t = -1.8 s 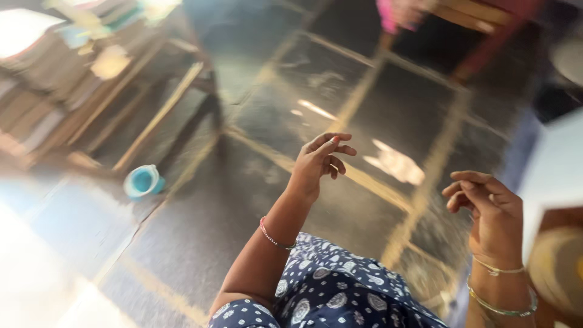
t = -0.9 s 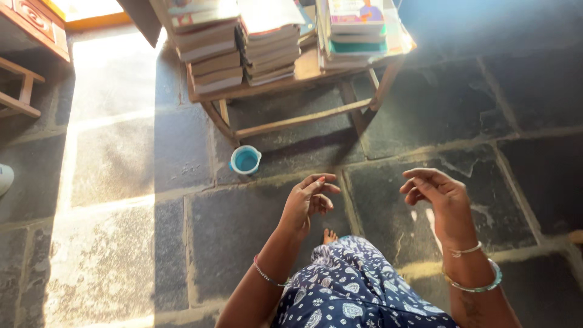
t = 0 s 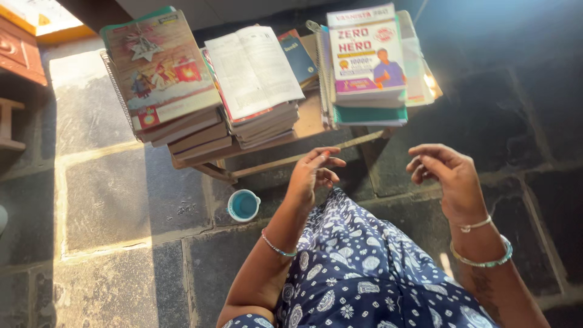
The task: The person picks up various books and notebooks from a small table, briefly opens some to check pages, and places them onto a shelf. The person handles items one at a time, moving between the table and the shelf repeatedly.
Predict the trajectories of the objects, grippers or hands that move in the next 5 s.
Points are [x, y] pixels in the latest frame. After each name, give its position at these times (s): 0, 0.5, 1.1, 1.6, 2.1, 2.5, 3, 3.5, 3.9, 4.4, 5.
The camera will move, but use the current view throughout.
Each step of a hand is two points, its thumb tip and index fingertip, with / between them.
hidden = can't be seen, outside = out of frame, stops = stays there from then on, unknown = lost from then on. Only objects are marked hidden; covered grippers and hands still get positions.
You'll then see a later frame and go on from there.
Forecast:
Zero to Hero English book: [366, 51] [368, 57] [378, 51] [400, 53] [412, 39] [486, 131] outside outside outside outside hidden
left hand: [325, 152]/[336, 151] [341, 88]/[335, 82] [366, 59]/[350, 50] [347, 70]/[350, 53] [358, 56]/[361, 41] [428, 108]/[437, 99] [495, 287]/[514, 293] outside outside outside unknown
right hand: [422, 157]/[412, 153] [401, 88]/[411, 68] [405, 69]/[400, 68] [413, 62]/[417, 49] [425, 60]/[433, 49] [501, 163]/[510, 156] outside outside outside outside unknown

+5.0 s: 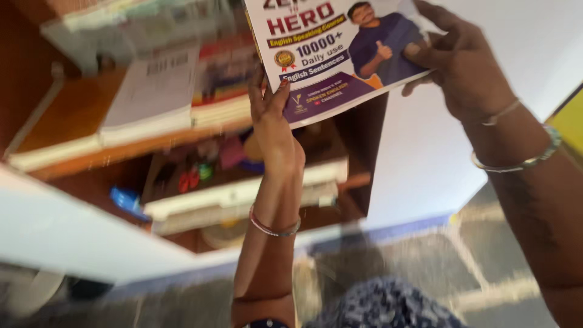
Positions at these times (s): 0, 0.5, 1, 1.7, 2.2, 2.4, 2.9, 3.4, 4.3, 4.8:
Zero to Hero English book: [339, 36] outside outside hidden hidden hidden hidden hidden hidden hidden
left hand: [283, 87]/[268, 64] outside outside [287, 131]/[300, 142] outside outside outside unknown
right hand: [409, 46]/[416, 3] outside outside [342, 108]/[344, 119] [270, 289]/[277, 294] outside outside unknown

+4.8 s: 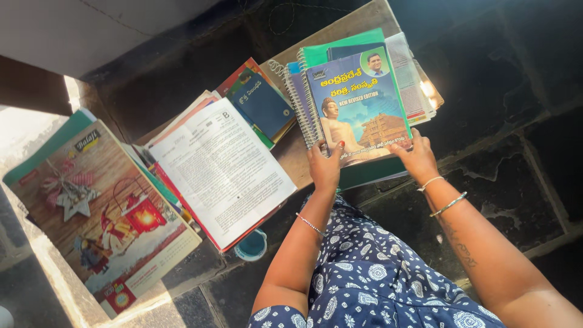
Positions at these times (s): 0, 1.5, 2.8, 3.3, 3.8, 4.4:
Telugu book with Buddha cover: [359, 105] outside outside hidden hidden outside
left hand: [339, 143]/[320, 142] outside outside outside outside outside
right hand: [393, 148]/[408, 130] outside outside outside outside outside

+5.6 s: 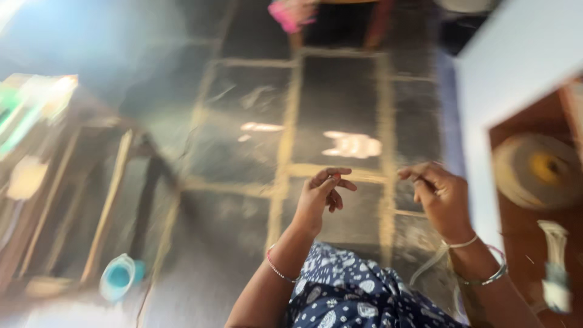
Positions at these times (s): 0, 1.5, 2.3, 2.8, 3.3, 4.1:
dark blue hardcover diary: hidden outside outside outside [41, 89] [34, 87]
green Sri Srinivasa spiral book: hidden outside outside outside outside [17, 119]
left hand: [335, 176]/[347, 171] outside outside outside outside outside
right hand: [416, 176]/[405, 177] outside [4, 106]/[19, 101] outside/[7, 96] [66, 85]/[71, 83] [44, 105]/[51, 100]

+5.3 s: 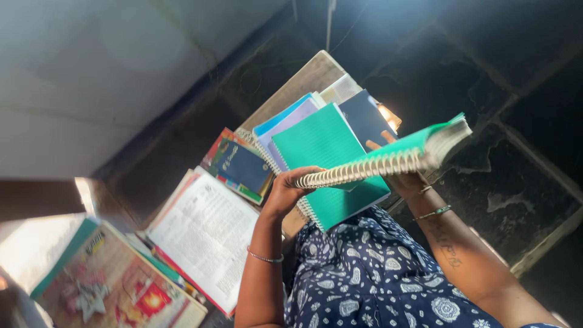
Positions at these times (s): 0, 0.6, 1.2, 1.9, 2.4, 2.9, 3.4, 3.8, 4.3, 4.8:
green Sri Srinivasa spiral book: [387, 159] [490, 221] outside outside outside hidden hidden hidden hidden hidden
left hand: [316, 187]/[321, 169] [394, 221]/[410, 200] outside outside outside unknown
right hand: [390, 154]/[385, 134] [489, 257]/[500, 243] outside outside outside unknown

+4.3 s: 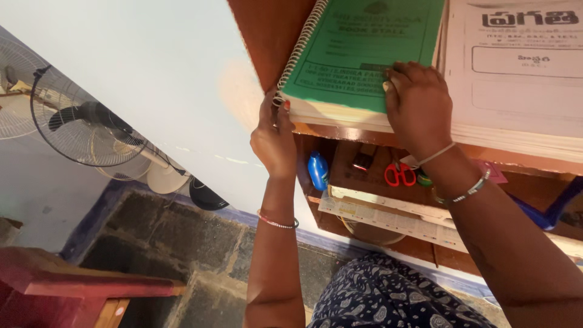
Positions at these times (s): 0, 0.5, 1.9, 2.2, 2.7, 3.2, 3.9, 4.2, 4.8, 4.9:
green Sri Srinivasa spiral book: [366, 50] [373, 91] hidden hidden hidden hidden hidden hidden hidden hidden
left hand: [284, 105]/[273, 88] [316, 243]/[317, 229] unknown
right hand: [389, 85]/[387, 74] [415, 241]/[398, 238] unknown

